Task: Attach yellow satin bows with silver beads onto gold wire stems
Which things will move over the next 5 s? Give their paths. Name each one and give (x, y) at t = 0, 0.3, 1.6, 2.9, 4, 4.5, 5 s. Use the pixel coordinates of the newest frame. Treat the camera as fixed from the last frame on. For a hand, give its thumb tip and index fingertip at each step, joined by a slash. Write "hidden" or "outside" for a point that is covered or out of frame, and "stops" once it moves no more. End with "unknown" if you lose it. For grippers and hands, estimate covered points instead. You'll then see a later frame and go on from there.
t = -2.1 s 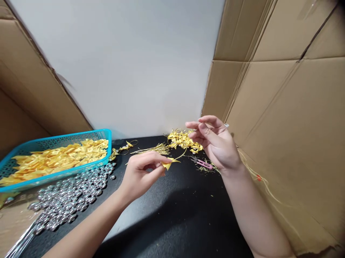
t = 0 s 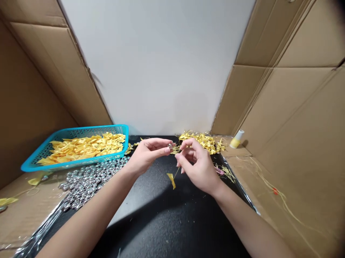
yellow satin bow: (171, 180) (186, 187) (180, 185) (180, 173) (189, 189) (188, 181) (193, 169)
silver bead: (170, 146) (173, 147) hidden hidden hidden hidden (194, 147)
thin gold thread: (177, 171) (184, 176) (179, 171) (184, 158) (189, 162) (190, 162) (191, 156)
left hand: (171, 149)/(171, 143) (173, 153)/(170, 147) (174, 152)/(173, 156) (174, 170)/(176, 167) (190, 188)/(198, 181) (183, 163)/(190, 165) (187, 177)/(191, 177)
right hand: (176, 155)/(180, 151) (178, 155)/(182, 153) (172, 157)/(177, 154) (183, 144)/(183, 146) (186, 145)/(186, 146) (189, 144)/(188, 146) (193, 139)/(193, 140)

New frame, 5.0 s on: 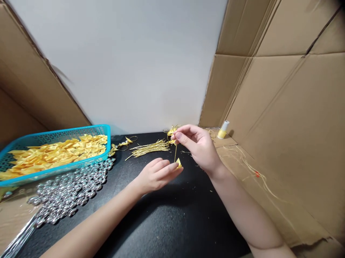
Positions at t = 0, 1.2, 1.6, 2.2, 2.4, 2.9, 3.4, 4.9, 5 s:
yellow satin bow: (178, 164) (162, 149) (162, 152) (163, 152) (162, 149) (157, 149) (154, 150) stops
silver bead: (176, 142) (159, 156) (164, 169) (165, 169) (163, 171) (157, 172) (155, 176) (158, 175) (158, 174)
thin gold thread: (176, 152) (174, 157) (162, 162) (163, 162) (162, 162) (158, 162) stops
left hand: (175, 173)/(179, 172) (160, 148)/(159, 150) (159, 152)/(158, 152) (157, 156)/(158, 153) (155, 158)/(157, 156) (152, 162)/(152, 161) (148, 164)/(145, 167) (149, 162)/(147, 165) (149, 162)/(147, 164)
right hand: (174, 134)/(175, 135) (175, 145)/(173, 149) (174, 152)/(173, 160) (172, 154)/(170, 162) (171, 156)/(166, 164) (164, 161)/(159, 160) (163, 163)/(156, 163) (165, 159)/(158, 163) (165, 159)/(158, 162)

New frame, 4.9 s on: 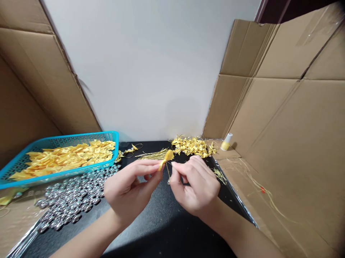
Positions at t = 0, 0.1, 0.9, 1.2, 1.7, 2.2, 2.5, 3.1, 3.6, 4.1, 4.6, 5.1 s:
yellow satin bow: (167, 158) (167, 158) (165, 156) (164, 157) (164, 157) (165, 157) (169, 157) (175, 166) (178, 170) (186, 181) (186, 181) (184, 178)
silver bead: (169, 182) (170, 182) (171, 179) (169, 180) (167, 181) (168, 179) (170, 174) (173, 177) (175, 177) (183, 188) (185, 179) (184, 178)
thin gold thread: (168, 171) (168, 171) (169, 168) (168, 170) (166, 171) (167, 170) (170, 167) (174, 171) (176, 165) (184, 164) (186, 162) (182, 160)
left hand: (160, 169)/(160, 172) (160, 170)/(160, 172) (162, 168)/(162, 168) (163, 165)/(163, 157) (163, 164)/(166, 158) (163, 163)/(166, 155) (164, 163)/(161, 157) (168, 168)/(165, 170) (172, 172)/(175, 170) (178, 179)/(177, 182) (183, 180)/(187, 178) (187, 176)/(181, 179)
right hand: (176, 167)/(171, 171) (176, 168)/(170, 170) (175, 164)/(170, 165) (174, 165)/(169, 165) (175, 165)/(169, 167) (172, 163)/(168, 165) (173, 167)/(172, 149) (174, 160)/(173, 164) (171, 157)/(174, 159) (183, 139)/(187, 141) (194, 133)/(197, 135) (190, 138)/(195, 136)

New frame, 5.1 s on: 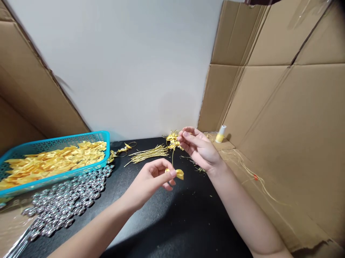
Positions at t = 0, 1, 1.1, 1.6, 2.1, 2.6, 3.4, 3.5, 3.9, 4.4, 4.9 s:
yellow satin bow: (176, 173) (175, 169) (175, 170) (171, 167) (168, 187) (166, 204) stops
silver bead: (176, 174) (172, 172) (172, 173) hidden hidden hidden (166, 209) stops
thin gold thread: (173, 156) (177, 155) (177, 156) (177, 154) (159, 177) (160, 186) stops
gold wire stem: hidden hidden hidden hidden hidden hidden hidden hidden hidden (153, 152) (153, 167)
left hand: (179, 172)/(173, 175) (178, 176)/(178, 167) (178, 177)/(179, 170) (172, 169)/(177, 167) (151, 201)/(161, 194) (175, 222)/(168, 206) (137, 176)/(136, 178) (136, 172)/(136, 172) (144, 156)/(144, 153) (142, 152)/(141, 157) (144, 167)/(143, 172)
right hand: (180, 133)/(185, 130) (183, 132)/(186, 130) (184, 131)/(187, 129) (185, 130)/(188, 129) (161, 158)/(162, 158) (160, 169)/(159, 170) (159, 152)/(158, 153) (159, 151)/(159, 153) (160, 148)/(156, 150) (163, 152)/(163, 155) (162, 170)/(163, 173)

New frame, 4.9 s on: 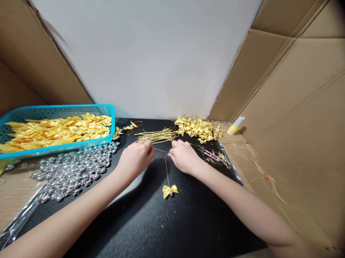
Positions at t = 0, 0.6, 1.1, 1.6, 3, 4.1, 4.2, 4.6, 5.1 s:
gold wire stem: (160, 150) (165, 181) (160, 191) (165, 195) (162, 191) (165, 203) (165, 203) (162, 194) (166, 206)
left hand: (151, 149)/(149, 154) (161, 184)/(158, 187) (163, 189)/(163, 186) (165, 193)/(165, 191) (165, 191)/(159, 187) (163, 195)/(161, 193) (164, 194)/(162, 192) (162, 194)/(161, 191) (163, 195)/(163, 193)
right hand: (168, 154)/(169, 158) (172, 179)/(171, 174) (169, 188)/(173, 184) (170, 182)/(174, 182) (167, 193)/(169, 183) (168, 189)/(173, 187) (167, 189)/(172, 188) (173, 189)/(171, 189) (170, 190)/(168, 195)

